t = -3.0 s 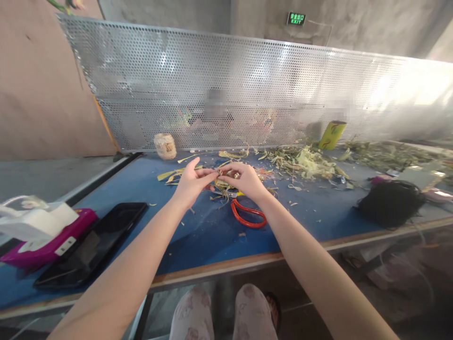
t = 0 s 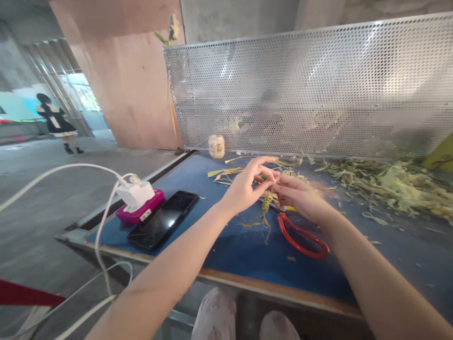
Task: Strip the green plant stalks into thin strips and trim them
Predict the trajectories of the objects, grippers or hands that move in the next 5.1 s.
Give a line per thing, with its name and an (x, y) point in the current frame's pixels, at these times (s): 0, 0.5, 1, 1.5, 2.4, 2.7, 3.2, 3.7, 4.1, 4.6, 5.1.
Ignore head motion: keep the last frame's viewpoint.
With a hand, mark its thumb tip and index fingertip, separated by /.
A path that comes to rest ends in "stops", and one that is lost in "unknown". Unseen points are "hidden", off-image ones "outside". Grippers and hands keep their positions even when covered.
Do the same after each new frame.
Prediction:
braided green plant stalk: (267, 202) (273, 210) (262, 204) (262, 206) (262, 197) (264, 194) (261, 189) (265, 202) (266, 221) (257, 200) (256, 200)
left hand: (274, 182)/(276, 158) (278, 184)/(265, 144) (274, 186)/(265, 156) (275, 191)/(268, 162) (274, 189)/(264, 160) (274, 183)/(260, 155) (270, 176)/(261, 159) (278, 192)/(277, 161) (283, 202)/(285, 161) (277, 186)/(270, 155) (278, 187)/(274, 163)
right hand: (274, 186)/(270, 186) (277, 189)/(273, 192) (265, 194)/(265, 193) (264, 196)/(271, 201) (270, 184)/(276, 192) (275, 180)/(276, 187) (277, 181)/(279, 185) (278, 194)/(279, 196) (283, 204)/(277, 206) (271, 194)/(274, 192) (272, 195)/(279, 195)

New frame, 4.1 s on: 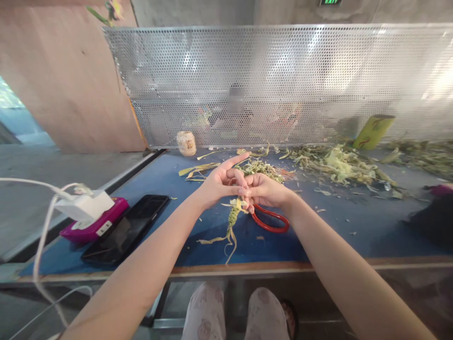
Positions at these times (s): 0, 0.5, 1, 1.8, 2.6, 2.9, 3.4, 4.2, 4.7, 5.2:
braided green plant stalk: (234, 212) (226, 193) (225, 193) (227, 193) (238, 185) stops
left hand: (247, 191)/(247, 153) (242, 177)/(234, 149) (243, 178)/(239, 156) (242, 177)/(243, 172) (241, 182)/(232, 150) (242, 186)/(242, 151) (241, 186)/(237, 155) (241, 185)/(235, 156) (241, 182)/(234, 153) (240, 182)/(234, 151)
right hand: (247, 193)/(244, 195) (238, 185)/(241, 183) (238, 186)/(245, 185) (238, 186)/(242, 188) (241, 181)/(240, 186) (242, 182)/(240, 185) (241, 179)/(241, 179) (244, 178)/(241, 180) (246, 179)/(245, 180) (249, 175)/(246, 179)

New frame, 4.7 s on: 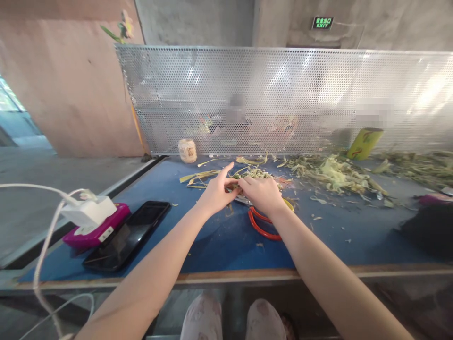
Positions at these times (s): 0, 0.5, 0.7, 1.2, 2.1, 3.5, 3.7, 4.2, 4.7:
left hand: (241, 190)/(235, 162) (240, 190)/(234, 160) (239, 185)/(231, 161) (239, 181)/(228, 157) (239, 182)/(229, 151) (236, 185)/(233, 154) (237, 185)/(230, 152) (237, 184)/(227, 151) (235, 186)/(231, 153)
right hand: (245, 186)/(245, 188) (248, 184)/(246, 187) (248, 183)/(247, 185) (251, 179)/(251, 186) (250, 182)/(251, 187) (245, 184)/(247, 187) stops

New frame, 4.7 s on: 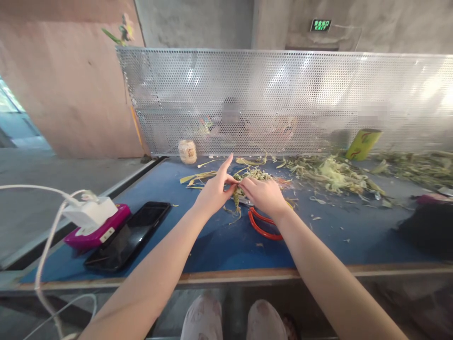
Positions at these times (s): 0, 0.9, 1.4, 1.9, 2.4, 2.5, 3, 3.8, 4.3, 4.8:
left hand: (235, 187)/(231, 154) (235, 189)/(231, 157) (232, 186)/(230, 157) (230, 183)/(226, 157) (236, 180)/(226, 159) (235, 181)/(226, 161) (234, 183)/(226, 163) (234, 183)/(224, 165) (235, 183)/(223, 166) (231, 177)/(223, 165)
right hand: (243, 186)/(246, 188) (242, 187)/(245, 189) (240, 191)/(241, 195) (233, 193)/(237, 197) (237, 186)/(238, 189) (237, 186)/(238, 190) (235, 189)/(239, 195) (237, 189)/(239, 197) (237, 193)/(242, 200) (242, 181)/(240, 188)

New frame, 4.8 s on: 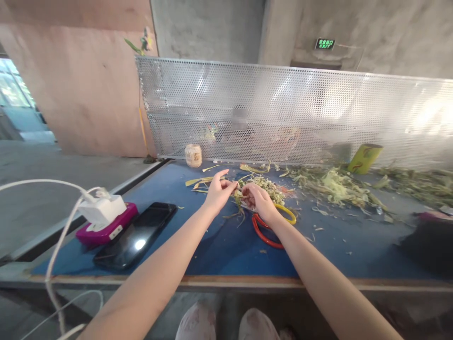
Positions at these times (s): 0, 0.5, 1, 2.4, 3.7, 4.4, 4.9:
braided green plant stalk: (239, 197) (242, 197) (243, 196) (245, 200) (248, 195) (239, 186) (236, 187)
left hand: (238, 183)/(230, 170) (241, 181)/(230, 169) (242, 183)/(229, 168) (243, 188)/(231, 164) (240, 191)/(249, 176) (234, 185)/(240, 172) (232, 184)/(238, 173)
right hand: (248, 187)/(246, 195) (241, 188)/(240, 188) (241, 191)/(240, 188) (242, 193)/(238, 200) (251, 186)/(245, 196) (277, 226)/(276, 218) (275, 224)/(272, 221)

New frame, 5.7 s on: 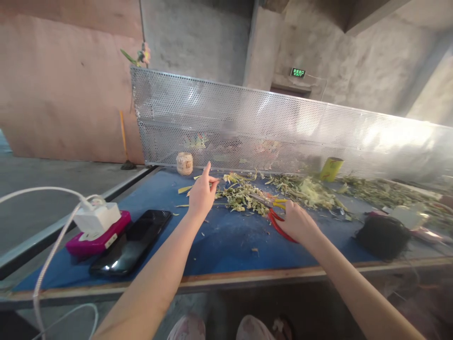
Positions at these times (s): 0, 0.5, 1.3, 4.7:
red and yellow scissors: (277, 212) (266, 229) (260, 225) (261, 228)
braided green plant stalk: (224, 179) (228, 185) (233, 192) (239, 197)
left hand: (216, 181)/(211, 161) (221, 184)/(214, 159) (232, 190)/(229, 166) (235, 195)/(243, 184)
right hand: (269, 213)/(282, 210) (255, 213)/(258, 239) (247, 208)/(250, 234) (248, 207)/(251, 231)

